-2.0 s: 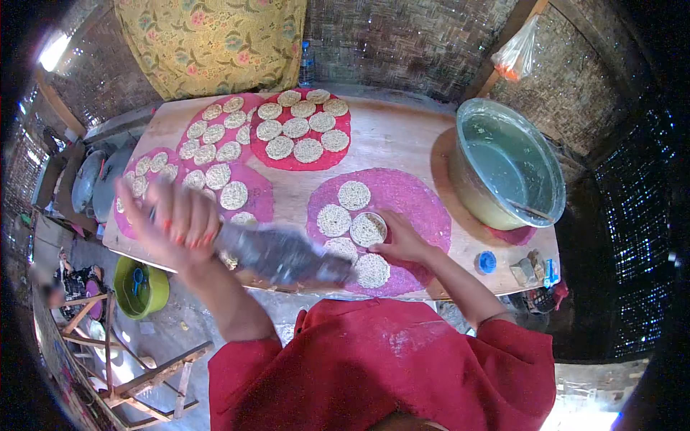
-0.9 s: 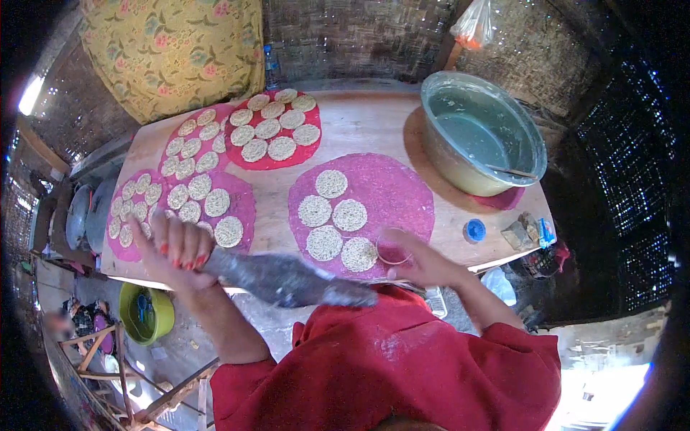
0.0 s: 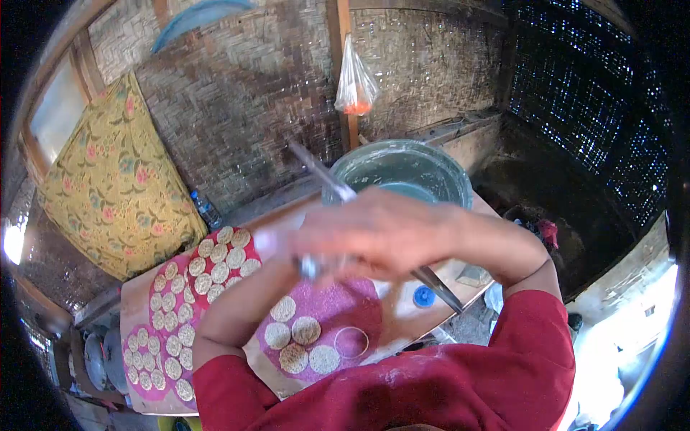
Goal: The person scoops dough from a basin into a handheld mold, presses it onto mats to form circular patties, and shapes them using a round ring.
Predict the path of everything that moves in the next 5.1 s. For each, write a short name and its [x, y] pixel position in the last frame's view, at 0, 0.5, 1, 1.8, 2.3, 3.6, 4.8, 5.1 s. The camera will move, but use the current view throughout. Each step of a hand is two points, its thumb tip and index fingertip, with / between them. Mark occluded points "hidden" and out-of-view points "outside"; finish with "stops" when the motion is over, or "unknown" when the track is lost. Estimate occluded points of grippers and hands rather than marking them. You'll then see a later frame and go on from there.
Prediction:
wooden press mold with brass barrel: [372, 221] [339, 161] [357, 150] [362, 166] [368, 172] [424, 128] [381, 121] [371, 123]
wooden press plunger with white peg: [318, 259] [440, 144] [381, 169] [394, 163] hidden [355, 141] [313, 187] [308, 176]
thin dough spatula: [427, 230] [427, 230] [405, 221] [403, 223] [402, 207] [471, 115] [422, 129] [414, 135]
left hand: [385, 265]/[386, 253] [358, 165]/[356, 157] [375, 153]/[365, 145] [378, 167]/[369, 147] [384, 172]/[378, 154] [429, 131]/[421, 115] [382, 127]/[379, 120] [373, 123]/[369, 118]
right hand: [338, 283]/[284, 236] [474, 119]/[472, 118] [427, 222]/[426, 221] [425, 212]/[417, 219] [432, 201]/[425, 205] [502, 118]/[495, 115] [432, 154]/[423, 134] [431, 161]/[424, 147]

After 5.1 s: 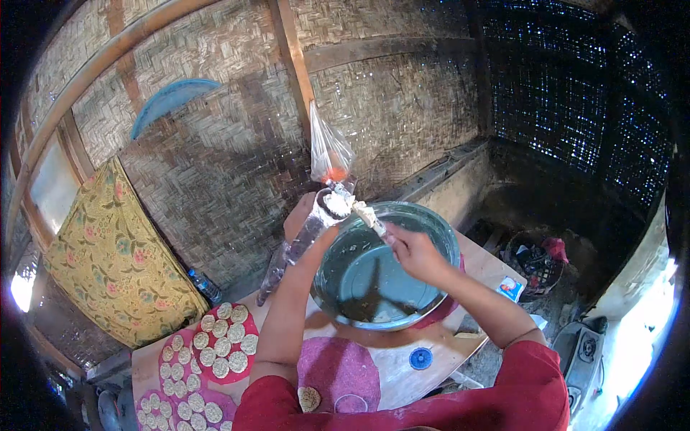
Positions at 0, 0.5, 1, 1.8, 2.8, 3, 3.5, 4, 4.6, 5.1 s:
wooden press mold with brass barrel: [330, 208] [350, 233] [334, 246] [226, 331] [281, 423] [291, 419] [322, 407] [330, 409] [324, 414] outside
wooden press plunger with white peg: [275, 272] [265, 251] [253, 277] [305, 386] [317, 388] [300, 391] [326, 392] [332, 396] [325, 404] outside
thin dough spatula: [370, 219] [372, 234] [353, 245] [393, 316] stops
left hand: [332, 208]/[328, 202] [340, 231]/[337, 217] [338, 253]/[323, 233] [233, 339]/[236, 337] [282, 427]/[286, 401] [201, 371]/[231, 352] [252, 371]/[270, 367] [270, 377]/[281, 377] [261, 379]/[271, 383] [161, 424]/outside
right hand: [394, 241]/[386, 226] [403, 242]/[383, 230] [386, 252]/[371, 239] [323, 360]/[293, 391] [356, 407]/[355, 416] [361, 389]/[355, 421] [350, 397]/[360, 406] [356, 403]/[374, 413] [350, 411]/[370, 419] [351, 425]/[331, 403]

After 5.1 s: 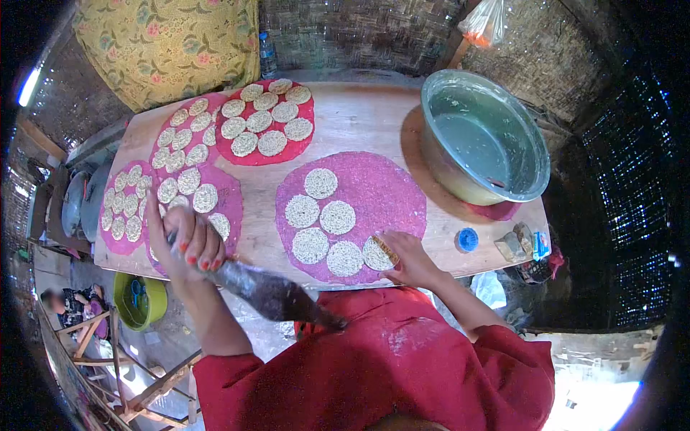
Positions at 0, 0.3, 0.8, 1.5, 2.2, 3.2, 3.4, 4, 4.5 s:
wooden press mold with brass barrel: [272, 300] [266, 308] [268, 307] [373, 195] [382, 206] [405, 242] [429, 210] [453, 67] [490, 69]
wooden press plunger with white peg: [272, 290] [268, 301] [270, 299] [383, 180] [390, 195] [383, 229] [449, 221] [550, 96] [498, 104]
round shaping ring: [379, 252] [383, 250] [374, 214] stops
thin dough spatula: [496, 182] [496, 182] [496, 182] [496, 182] [496, 182] [496, 182] [496, 182] [496, 182] [465, 171]
left hand: [146, 191]/[174, 244] [160, 219]/[189, 260] [156, 226]/[192, 260] [278, 136]/[306, 138] [305, 160]/[324, 162] [405, 263]/[407, 267] [424, 236]/[430, 227] [471, 81]/[469, 67] [503, 82]/[493, 70]
right hand: [385, 273]/[384, 235] [390, 273]/[386, 234] [381, 234]/[379, 194] [416, 181]/[407, 213] [422, 196]/[438, 227] [432, 187]/[428, 193] [467, 252]/[442, 156] [594, 104]/[587, 98] [487, 177]/[487, 173]

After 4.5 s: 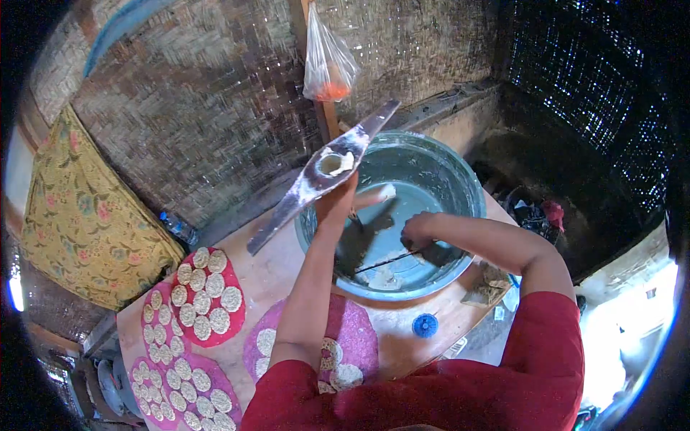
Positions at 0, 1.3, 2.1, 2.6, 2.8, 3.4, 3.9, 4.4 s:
wooden press mold with brass barrel: [331, 164] [377, 151] [341, 165] [340, 152] [352, 154] [328, 181] [153, 245] [281, 345]
wooden press plunger with white peg: [364, 199] hidden [243, 243] [252, 243] [257, 246] [223, 223] [322, 294] [325, 299]
thin dough spatula: [388, 261] [480, 194] [433, 179] [396, 173] [383, 186] [378, 191] [417, 234] [417, 234]
left hand: [353, 170]/[339, 157] [395, 160]/[378, 136] [367, 183]/[353, 156] [351, 160]/[339, 143] [354, 161]/[342, 141] [326, 186]/[315, 167] [188, 256]/[187, 233] [299, 336]/[288, 320]
right hand: [416, 250]/[415, 242] [520, 206]/[497, 188] [508, 228]/[490, 202] [442, 231]/[432, 201] [435, 239]/[427, 210] [473, 244]/[459, 220] [380, 290]/[352, 312] [358, 323]/[338, 311]

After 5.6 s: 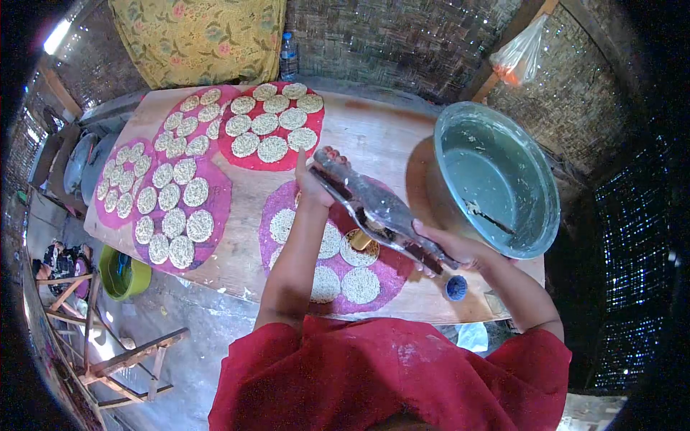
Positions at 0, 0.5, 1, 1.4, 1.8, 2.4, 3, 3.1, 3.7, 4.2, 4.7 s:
wooden press mold with brass barrel: [369, 221] [359, 229] [259, 319] [264, 335] [271, 330] [394, 249] [399, 246] [405, 245] [404, 249] [396, 251] [228, 340]
wooden press plunger with white peg: [383, 207] [366, 215] [263, 308] [267, 327] [274, 322] [407, 231] [409, 234] [415, 234] [411, 242] [402, 243] [230, 331]
round shaping ring: [360, 248] [360, 248] [360, 248] [362, 248] [398, 261] stops
left hand: [300, 145]/[326, 152] [286, 147]/[305, 157] [134, 202]/[172, 265] [147, 240]/[186, 292] [156, 231]/[197, 283] [285, 122]/[333, 142] [331, 167]/[346, 182] [337, 169]/[350, 184] [336, 175]/[348, 191] [292, 149]/[307, 180] [88, 288]/[119, 333]
right hand: [421, 223]/[408, 251] [399, 235]/[398, 258] [375, 266]/[360, 227] [376, 266]/[360, 228] [410, 281]/[403, 239] [461, 259]/[421, 270] [444, 255]/[445, 280] [448, 255]/[455, 278] [442, 265]/[453, 288] [453, 249]/[446, 268] [414, 252]/[417, 256]

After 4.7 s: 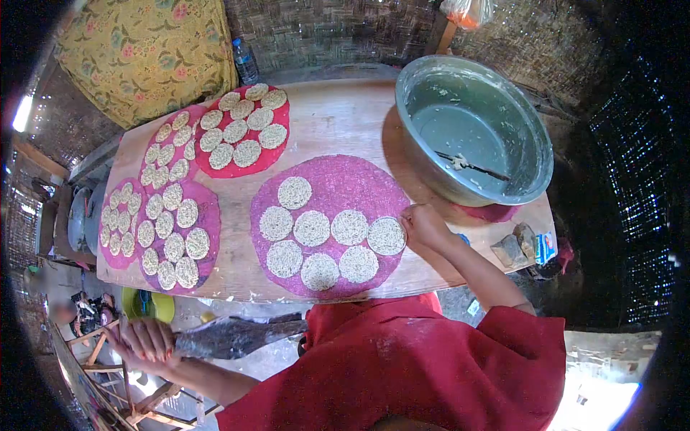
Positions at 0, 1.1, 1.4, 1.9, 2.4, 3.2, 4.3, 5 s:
wooden press mold with brass barrel: [232, 343] [208, 311] [284, 279] [441, 173] [421, 39] [459, 55] [472, 65] [473, 63]
wooden press plunger with white peg: [232, 334] [207, 301] [273, 261] [578, 211] [553, 102] [481, 85] [500, 88] [497, 87]
round shaping ring: [387, 236] [331, 195] [331, 195] [331, 195] [331, 195] hidden hidden hidden
thin dough spatula: [472, 166] [472, 166] [472, 166] [472, 166] [472, 166] [472, 127] [473, 131] [502, 135]
left hand: [102, 323]/[135, 355] [96, 286]/[118, 305] [302, 296]/[292, 257] [430, 201]/[439, 194] [447, 65]/[444, 47] [474, 65]/[469, 57] [489, 84]/[488, 67] [491, 80]/[491, 62]
right hand: [403, 220]/[408, 222] [285, 270]/[282, 249] [334, 287]/[335, 265] [555, 276]/[543, 28] [603, 90]/[597, 86] [489, 155]/[483, 152] [490, 158]/[491, 161] [514, 153]/[500, 149]

